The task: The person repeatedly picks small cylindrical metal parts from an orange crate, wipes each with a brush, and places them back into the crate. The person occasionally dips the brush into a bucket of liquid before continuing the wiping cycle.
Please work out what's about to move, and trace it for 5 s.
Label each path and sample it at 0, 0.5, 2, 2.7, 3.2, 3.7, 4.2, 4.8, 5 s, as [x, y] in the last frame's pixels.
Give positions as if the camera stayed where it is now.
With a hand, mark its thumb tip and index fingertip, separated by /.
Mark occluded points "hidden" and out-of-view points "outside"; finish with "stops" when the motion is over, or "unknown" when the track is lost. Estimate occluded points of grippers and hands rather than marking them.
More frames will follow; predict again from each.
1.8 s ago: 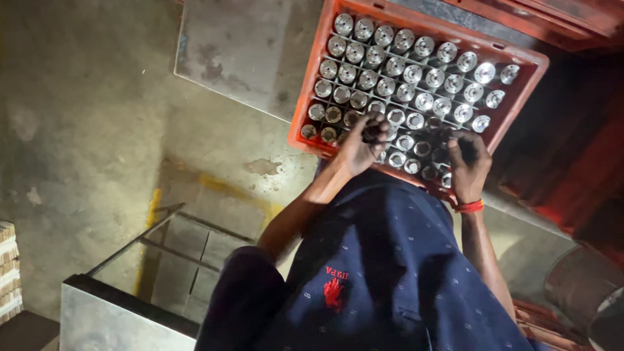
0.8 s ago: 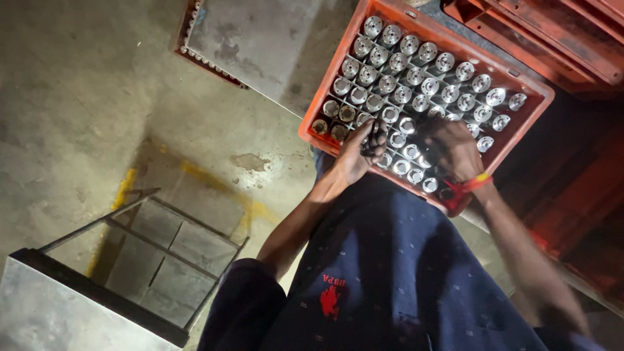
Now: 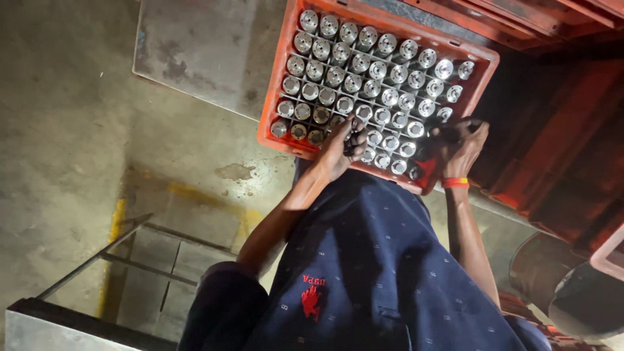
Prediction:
handful of small dark caps: [353, 139] [361, 145] [292, 101] [314, 101] [298, 98] [314, 104] [306, 99] [325, 105] [306, 101]
left hand: [350, 118]/[359, 131] [363, 128]/[367, 135] [285, 84]/[297, 86] [314, 80]/[327, 81] [291, 74]/[300, 78] [317, 86]/[328, 83] [302, 76]/[315, 79] [320, 88]/[331, 85] [300, 81]/[314, 86]
right hand: [433, 134]/[448, 131] [388, 140]/[392, 120] [354, 66]/[358, 62] [319, 96]/[319, 88] [347, 29]/[354, 23] [340, 96]/[344, 88] [348, 82]/[348, 74] [340, 94]/[345, 86] [357, 64]/[366, 59]

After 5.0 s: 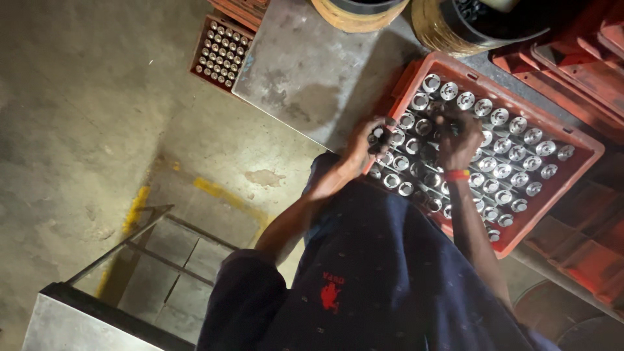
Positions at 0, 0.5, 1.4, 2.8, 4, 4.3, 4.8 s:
handful of small dark caps: [378, 139] [398, 144] [398, 143] [390, 134] [397, 140] [406, 151] hidden
left hand: [377, 119]/[389, 126] [405, 131]/[405, 130] [401, 134]/[411, 121] [370, 105]/[413, 107] [369, 105]/[421, 110] [377, 111]/[424, 108] [350, 119]/[396, 115]
right hand: [439, 116]/[448, 112] [408, 137]/[407, 127] [425, 129]/[420, 123] [459, 113]/[467, 109] [467, 117]/[465, 116] [408, 155]/[415, 149] [458, 144]/[465, 141]

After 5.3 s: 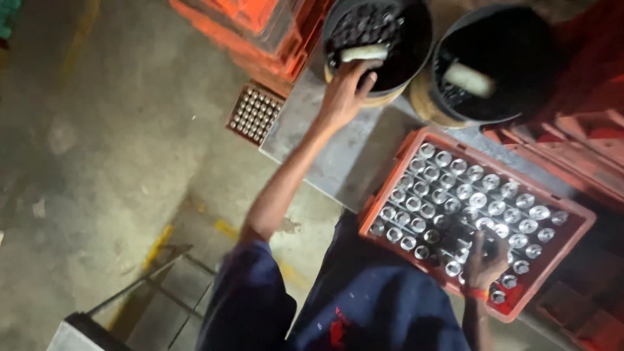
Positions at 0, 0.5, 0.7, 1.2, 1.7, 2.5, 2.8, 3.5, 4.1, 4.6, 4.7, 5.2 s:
handful of small dark caps: hidden hidden hidden [382, 45] [402, 118] [408, 225] [417, 222] [418, 220] [404, 216] [399, 212] [400, 212] [427, 219]
left hand: [372, 78]/[374, 64] [403, 48]/[402, 25] [399, 58]/[409, 31] [384, 16]/[393, 28] [401, 96]/[409, 107] [408, 205]/[418, 210] [413, 197]/[439, 195] [411, 197]/[442, 194] [401, 190]/[435, 188] [395, 188]/[427, 181] [398, 186]/[427, 179] [421, 191]/[454, 185]
right hand: [479, 232]/[486, 228] [449, 272]/[452, 270] [446, 266]/[453, 260] [472, 259]/[479, 257] [471, 233]/[475, 228] [462, 211]/[465, 209] [456, 186]/[462, 183] [433, 231]/[440, 219] [476, 179]/[483, 176] [479, 157]/[491, 159] [483, 181]/[485, 182] [435, 242]/[442, 232]

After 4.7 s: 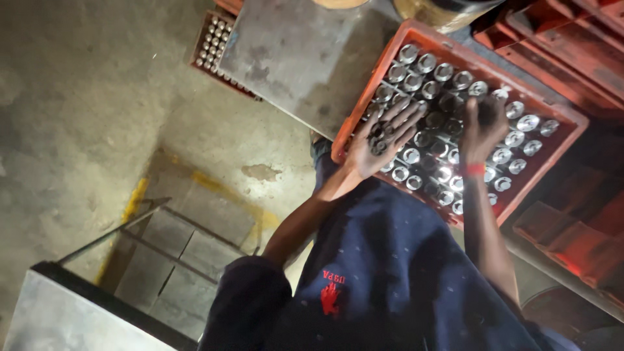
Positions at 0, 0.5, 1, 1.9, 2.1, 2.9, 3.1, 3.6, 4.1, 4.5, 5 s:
handful of small dark caps: [379, 138] [408, 144] [396, 136] [409, 135] [412, 140] [383, 131] [389, 132] [407, 146] [384, 133] [399, 142] [404, 163]
left hand: [377, 109]/[409, 100] [402, 112]/[438, 104] [392, 106]/[428, 97] [401, 102]/[440, 92] [409, 109]/[447, 106] [376, 106]/[410, 96] [383, 108]/[417, 98] [404, 120]/[436, 121] [380, 109]/[412, 101] [396, 117]/[432, 113] [409, 136]/[440, 138]
right hand: [469, 98]/[472, 101] [415, 165]/[422, 153] [470, 139]/[473, 136] [408, 165]/[418, 155] [409, 162]/[412, 156] [464, 103]/[472, 99] [477, 109]/[480, 111] [441, 147]/[445, 139] [473, 86]/[478, 80] [440, 140]/[447, 132] [410, 174]/[418, 160]

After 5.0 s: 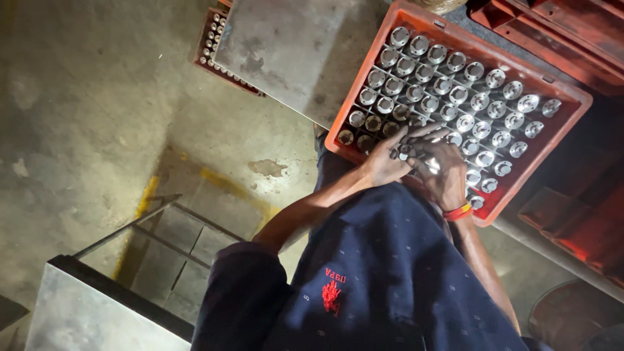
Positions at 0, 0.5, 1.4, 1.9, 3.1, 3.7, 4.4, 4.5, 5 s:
handful of small dark caps: [404, 151] [392, 139] [416, 150] [401, 143] [397, 144] [402, 152] [417, 151] [417, 152] [403, 136]
left hand: [407, 124]/[441, 125] [392, 113]/[426, 109] [426, 143]/[435, 133] [406, 121]/[417, 127] [406, 121]/[415, 125] [385, 113]/[435, 120] [388, 108]/[446, 116] [395, 111]/[450, 119] [371, 100]/[427, 100]
right hand: [409, 162]/[417, 147] [464, 128]/[472, 123] [425, 151]/[426, 142] [475, 94]/[487, 93] [500, 80]/[508, 83] [472, 134]/[482, 135] [416, 161]/[424, 145] [418, 161]/[424, 148] [491, 114]/[501, 113]

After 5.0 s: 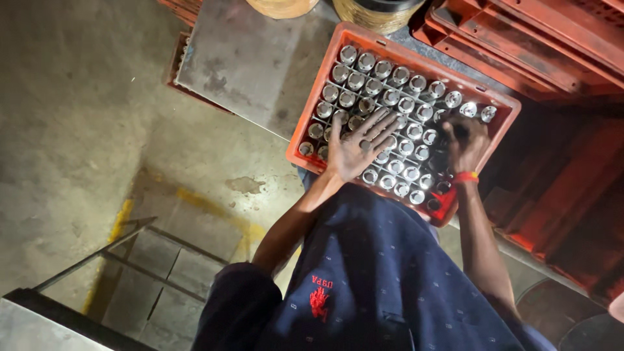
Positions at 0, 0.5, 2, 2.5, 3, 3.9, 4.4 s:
handful of small dark caps: [366, 145] [380, 147] hidden hidden hidden hidden hidden
handful of small dark caps: hidden hidden hidden outside [369, 130] [376, 158] [391, 160]
left hand: [333, 113]/[385, 112] [346, 114]/[393, 107] outside outside [380, 130]/[378, 135] [385, 145]/[390, 144] [398, 144]/[395, 139]
right hand: [445, 122]/[454, 120] [405, 145]/[411, 134] [456, 185]/[463, 184] [443, 186]/[453, 190] [419, 172]/[424, 164] [448, 140]/[454, 137] [404, 157]/[404, 150]

